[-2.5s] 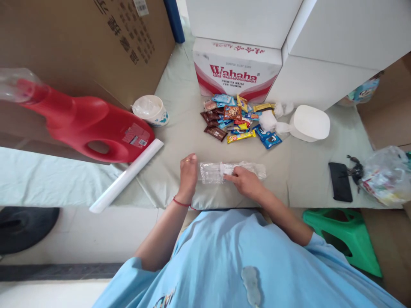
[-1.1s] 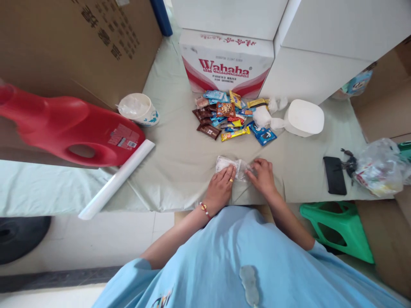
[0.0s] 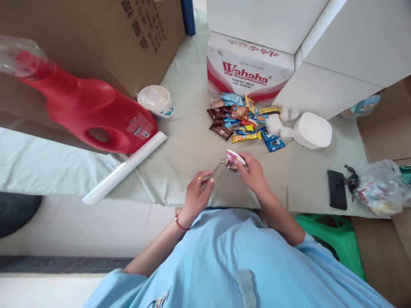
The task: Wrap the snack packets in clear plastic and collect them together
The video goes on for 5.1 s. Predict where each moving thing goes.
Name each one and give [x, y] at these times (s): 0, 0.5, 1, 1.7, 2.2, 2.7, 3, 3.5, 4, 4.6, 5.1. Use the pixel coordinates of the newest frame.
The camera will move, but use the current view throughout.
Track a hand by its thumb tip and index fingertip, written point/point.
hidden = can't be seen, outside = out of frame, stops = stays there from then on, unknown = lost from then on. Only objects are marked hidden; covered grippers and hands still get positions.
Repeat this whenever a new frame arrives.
plastic-wrapped white and brown snack packet: [235, 159] [273, 150] [289, 140] [309, 126] stops
clear plastic wrap sheet: [287, 133] [287, 133] [287, 133] [288, 142] [250, 178] [241, 171] [245, 176] [237, 171] [237, 173] [239, 175] [242, 184]
left hand: [213, 179]/[214, 174] [232, 176]/[230, 175] [206, 188]/[208, 186] [205, 186]/[209, 185] [247, 181]/[245, 180] [226, 172]/[222, 172] [243, 180]/[240, 173] [226, 162]/[225, 169] [221, 160]/[218, 167] [228, 178]/[228, 172] [226, 179]/[235, 177]
right hand: [233, 161]/[232, 157] [283, 150]/[276, 151] unknown

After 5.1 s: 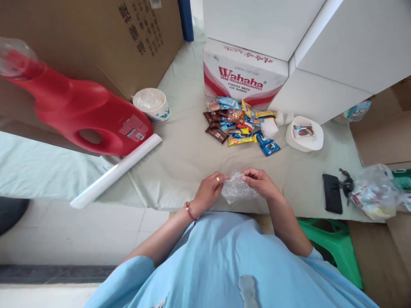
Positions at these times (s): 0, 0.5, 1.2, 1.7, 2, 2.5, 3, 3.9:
clear plastic wrap sheet: [237, 187] [229, 171] [237, 176] [233, 177] [228, 181] [226, 175] [228, 178] [221, 171]
left hand: [221, 182]/[230, 181] [235, 180]/[231, 180] [216, 179]/[210, 174] [224, 183]/[217, 168] [212, 173]/[209, 170] [199, 166]/[199, 171] [209, 163]/[216, 165] [191, 165]/[192, 175]
right hand: [242, 178]/[242, 179] [238, 181]/[236, 181] [256, 177]/[257, 176] [249, 175]/[250, 176] [246, 178]/[248, 181] [247, 178]/[248, 183] [249, 179]/[238, 178] [244, 160]/[246, 163]

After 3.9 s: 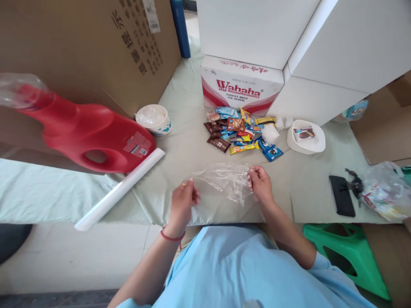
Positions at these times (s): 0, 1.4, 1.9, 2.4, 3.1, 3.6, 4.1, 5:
clear plastic wrap sheet: [226, 181] [234, 184] [225, 186] [240, 186] [231, 185] stops
red and white snack packet: [245, 136] [245, 136] [245, 136] [245, 136] [245, 136] [245, 136] [245, 136] [230, 182]
left hand: [196, 177]/[197, 187] [212, 186]/[207, 188] [186, 190]/[185, 189] [222, 178]/[219, 164] [217, 175]/[212, 159] [216, 179]/[213, 163] stops
right hand: [248, 168]/[250, 170] [260, 168]/[263, 170] [255, 167]/[256, 167] [268, 167]/[269, 166] [275, 187]/[270, 183] [253, 136]/[247, 131] unknown

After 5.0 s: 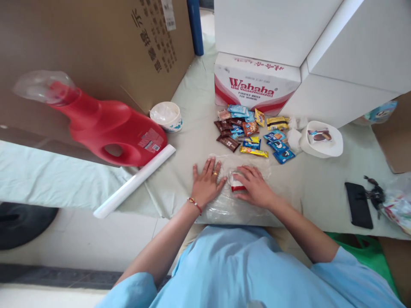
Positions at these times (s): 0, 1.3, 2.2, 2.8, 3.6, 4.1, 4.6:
clear plastic wrap sheet: [236, 192] [239, 190] [240, 170] [232, 167] [233, 177] [245, 176] [247, 175]
red and white snack packet: [238, 181] [240, 176] [240, 176] [242, 177] [235, 178] [236, 175] [241, 172]
left hand: [225, 177]/[222, 161] [218, 218]/[219, 206] [214, 160]/[213, 160] [240, 181]/[245, 176] [193, 171]/[198, 167] [234, 175]/[235, 177] [244, 191]/[248, 175]
right hand: [238, 189]/[233, 175] [262, 212]/[260, 205] [270, 170]/[271, 175] [239, 156]/[237, 153] [238, 183]/[231, 179] [237, 185]/[230, 184] [260, 183]/[263, 173]

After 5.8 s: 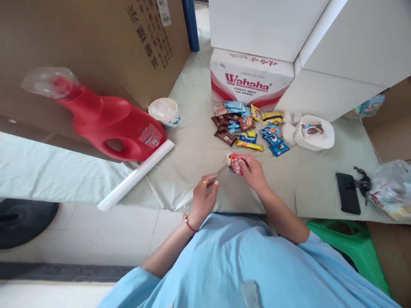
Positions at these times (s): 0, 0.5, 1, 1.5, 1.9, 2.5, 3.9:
clear plastic wrap sheet: [234, 164] [249, 176] [317, 138] stops
red and white snack packet: [236, 163] [249, 176] [317, 138] stops
white paper bowl: [164, 113] [164, 113] [164, 113] [164, 113] [164, 113] [215, 141] [248, 173]
left hand: [217, 181]/[218, 177] [245, 180]/[242, 177] [209, 187]/[209, 188] [193, 169]/[198, 168] [188, 142]/[186, 132] [214, 159]/[218, 155] [240, 189]/[245, 192]
right hand: [238, 160]/[234, 159] [255, 172]/[250, 169] [320, 129]/[323, 134] [314, 139]/[312, 138] [283, 161]/[282, 161] [293, 179]/[290, 176] unknown

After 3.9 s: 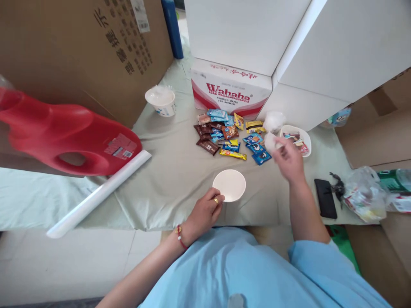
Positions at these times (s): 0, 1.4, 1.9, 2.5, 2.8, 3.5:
white patterned paper bowl: [162, 102] [162, 102] [180, 118] [215, 187] [217, 184] [212, 183]
crumpled clear plastic wrap: [161, 94] [161, 94] [181, 106] [218, 181] [215, 183] [210, 179]
left hand: [221, 202]/[227, 205] [178, 132]/[175, 125] [183, 133]/[184, 135] [210, 205]/[217, 205] [212, 202]/[221, 202] [207, 202]/[213, 195]

